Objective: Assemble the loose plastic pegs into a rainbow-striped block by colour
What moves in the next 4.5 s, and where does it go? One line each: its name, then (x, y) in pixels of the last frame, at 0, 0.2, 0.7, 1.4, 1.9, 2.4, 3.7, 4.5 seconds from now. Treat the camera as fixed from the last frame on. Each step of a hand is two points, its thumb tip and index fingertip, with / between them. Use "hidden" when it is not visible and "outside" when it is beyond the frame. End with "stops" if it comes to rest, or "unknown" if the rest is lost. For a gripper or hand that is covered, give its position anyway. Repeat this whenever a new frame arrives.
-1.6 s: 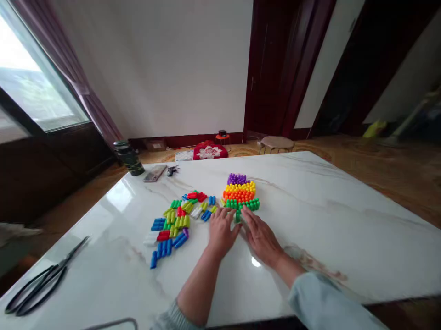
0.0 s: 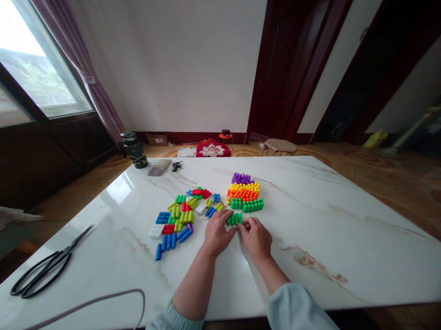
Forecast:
left hand: (234, 227)/(235, 213) (235, 225)/(236, 214) (232, 223)/(230, 215) (232, 222)/(232, 221) (233, 222)/(232, 220) (233, 222)/(232, 220) (232, 221)/(233, 219) (225, 222)/(232, 219)
right hand: (241, 223)/(243, 225) (242, 223)/(243, 223) (246, 220)/(248, 219) (254, 216)/(251, 208) (254, 221)/(252, 214) (263, 212)/(260, 203) (264, 207)/(260, 199) (251, 233)/(245, 232)

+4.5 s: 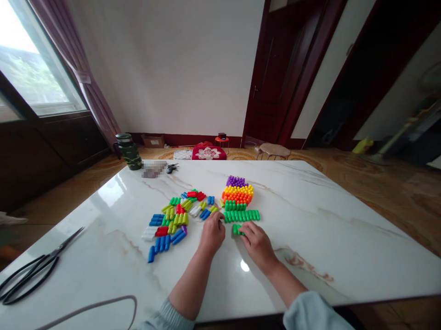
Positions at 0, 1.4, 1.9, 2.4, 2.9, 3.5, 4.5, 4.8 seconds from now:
green peg row: (251, 215) (243, 216) (239, 216) (251, 216) (251, 216) (251, 216) (250, 216) (241, 219)
left hand: (219, 224)/(226, 221) (226, 222)/(226, 219) (230, 224)/(227, 218) (237, 237)/(230, 217) (234, 235)/(228, 215) (228, 249)/(223, 224) stops
right hand: (244, 234)/(239, 234) (250, 208)/(246, 210) (244, 207)/(244, 205) (252, 230)/(246, 231) (263, 228)/(261, 223) (262, 226)/(260, 225) (249, 217)/(245, 210) (235, 221)/(237, 210)

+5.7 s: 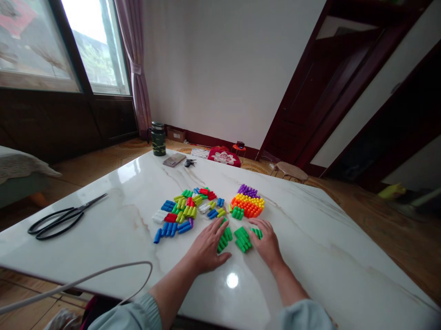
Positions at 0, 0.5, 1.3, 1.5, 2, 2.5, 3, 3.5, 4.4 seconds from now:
green peg cluster: (243, 240) (243, 240) (243, 240) (243, 240) (243, 240) (243, 240) (245, 240) (255, 229) (248, 230)
green peg row: (256, 233) (254, 224) (250, 216) stops
right hand: (251, 230)/(247, 222) (253, 227)/(250, 222) (251, 227)/(249, 224) (248, 228)/(245, 221) (254, 225)/(249, 224) (249, 229)/(248, 229) (248, 247)/(250, 239) (256, 230)/(255, 230) (248, 234)/(247, 233)

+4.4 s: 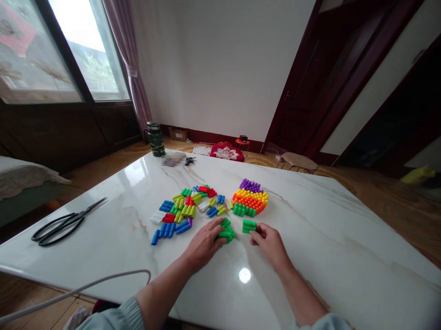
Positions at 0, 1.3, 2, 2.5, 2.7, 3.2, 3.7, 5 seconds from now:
green peg cluster: (249, 226) (252, 224) (265, 217) (257, 223) (276, 216) (259, 222) (259, 216) (252, 212)
stepped green peg piece: (228, 234) (228, 233) (250, 217) (247, 219) (237, 208) (250, 223) (256, 217) (248, 211)
left hand: (226, 239)/(226, 237) (225, 240)/(225, 238) (251, 214)/(248, 224) (250, 216)/(248, 226) (239, 207)/(240, 218) (254, 220)/(251, 231) (233, 207)/(234, 198) (232, 205)/(234, 201)
right hand: (249, 231)/(248, 229) (256, 226)/(256, 224) (269, 219)/(267, 218) (259, 226)/(261, 228) (276, 220)/(277, 220) (264, 225)/(265, 225) (268, 216)/(265, 212) (256, 222)/(249, 215)

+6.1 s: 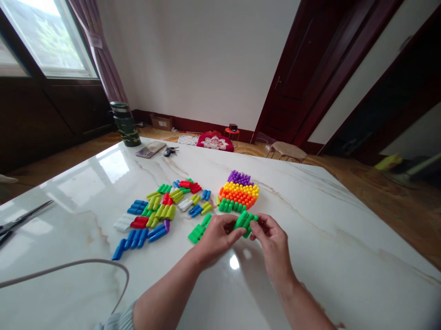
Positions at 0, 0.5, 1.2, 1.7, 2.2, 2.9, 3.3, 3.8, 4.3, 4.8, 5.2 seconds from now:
green peg cluster: (247, 223) (251, 218) (240, 211) (241, 210) (241, 210) (241, 210) (241, 210) (241, 210) (241, 212) (245, 212) (247, 212)
stepped green peg piece: (241, 222) (216, 198) (219, 201) (225, 204) (241, 218) (267, 216) (266, 216) (270, 216) (265, 201) (261, 189) (264, 190)
left hand: (246, 229)/(246, 232) (217, 201)/(215, 199) (221, 202)/(219, 201) (226, 207)/(226, 203) (239, 222)/(243, 215) (205, 184)/(208, 178) (209, 180)/(207, 182) (212, 182)/(210, 180) (222, 179)/(224, 177) (226, 181)/(230, 179) (226, 181)/(229, 178)
right hand: (251, 221)/(251, 218) (253, 218)/(255, 214) (242, 222)/(239, 225) (240, 224)/(235, 219) (244, 222)/(245, 218) (269, 217)/(268, 219) (268, 217)/(266, 219) (274, 217)/(271, 218) unknown

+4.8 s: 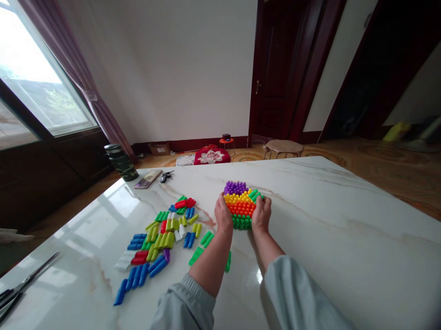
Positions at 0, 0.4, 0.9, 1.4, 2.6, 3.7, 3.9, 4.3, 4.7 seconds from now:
stepped green peg piece: (256, 195) (259, 195) (278, 232) (252, 264) (242, 246) (231, 223) (227, 224) (213, 228) (219, 225)
small green double peg: (228, 261) (228, 261) (228, 261) (228, 261) (228, 261) (217, 246) (213, 241) (199, 238) (213, 241)
left hand: (219, 195)/(224, 192) (219, 195)/(223, 191) (242, 314)/(252, 296) (248, 328)/(252, 291) outside/(252, 293) (221, 250)/(228, 243) (216, 244)/(216, 235) (200, 235)/(204, 234) (219, 246)/(221, 234)
right hand: (259, 196)/(258, 200) (265, 197)/(264, 200) (283, 230)/(282, 232) (253, 262)/(256, 258) (239, 237)/(248, 236) (235, 222)/(238, 221) (231, 222)/(235, 221) (212, 232)/(218, 229) (221, 225)/(225, 220)

